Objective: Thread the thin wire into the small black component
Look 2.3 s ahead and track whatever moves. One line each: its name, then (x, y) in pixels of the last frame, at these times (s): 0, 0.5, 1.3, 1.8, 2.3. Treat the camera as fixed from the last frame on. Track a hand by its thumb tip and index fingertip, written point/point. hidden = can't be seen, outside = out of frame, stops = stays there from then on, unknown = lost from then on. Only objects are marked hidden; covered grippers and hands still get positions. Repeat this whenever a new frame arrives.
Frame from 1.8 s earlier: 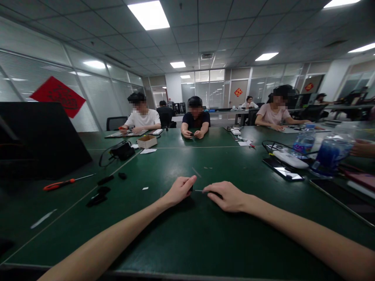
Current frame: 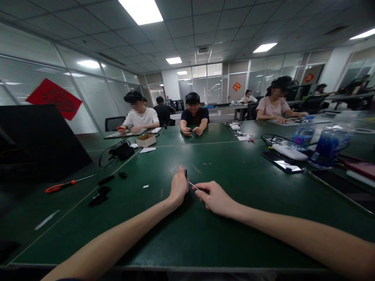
small black-handled screwdriver: (197, 189) (196, 187) (225, 161) (219, 167) (218, 167)
small black component: hidden (185, 174) (190, 177) (192, 184) hidden
right hand: (196, 192)/(192, 194) (196, 191)/(191, 187) (223, 161)/(221, 161) (220, 170)/(217, 167) (220, 172)/(218, 169)

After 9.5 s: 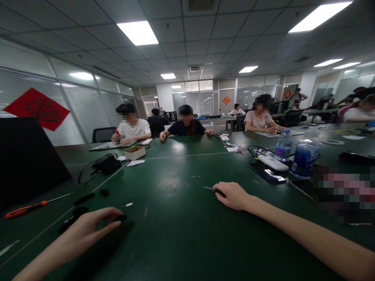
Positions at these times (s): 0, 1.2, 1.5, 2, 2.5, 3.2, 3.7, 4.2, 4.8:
small black component: hidden (196, 184) (197, 184) (197, 184) (197, 184) (200, 192) (198, 185) stops
right hand: (219, 195)/(215, 192) (216, 190)/(211, 182) (216, 193)/(210, 187) (215, 196)/(210, 192) (216, 195)/(212, 191) (216, 190)/(212, 185) (217, 193)/(212, 188) stops

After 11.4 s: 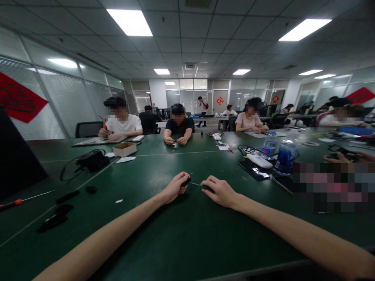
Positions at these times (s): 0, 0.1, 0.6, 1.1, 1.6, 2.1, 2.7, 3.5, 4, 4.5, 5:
left hand: (188, 176)/(189, 179) (188, 176)/(189, 179) (187, 175)/(190, 179) (189, 177)/(191, 180) (189, 177)/(191, 181) (188, 177)/(191, 181) (188, 177)/(190, 181) (190, 177)/(191, 181) (190, 178)/(191, 181) (192, 182)/(192, 183) (193, 181)/(193, 184)

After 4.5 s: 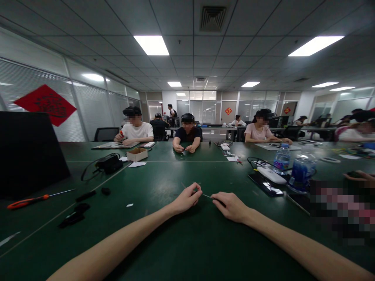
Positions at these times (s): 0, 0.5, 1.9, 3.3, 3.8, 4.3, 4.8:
small black component: (196, 194) (194, 195) (197, 201) (196, 191) (197, 191) (197, 193) (196, 197)
left hand: (202, 192)/(202, 194) (202, 192)/(202, 195) (203, 193)/(206, 202) (197, 184)/(200, 192) (198, 184)/(201, 192) (199, 186)/(200, 194) (202, 191)/(201, 196)
right hand: (216, 203)/(211, 200) (216, 207)/(211, 202) (218, 207)/(213, 203) (218, 202)/(216, 195) (218, 200)/(216, 194) (218, 201)/(215, 194) (219, 204)/(216, 198)

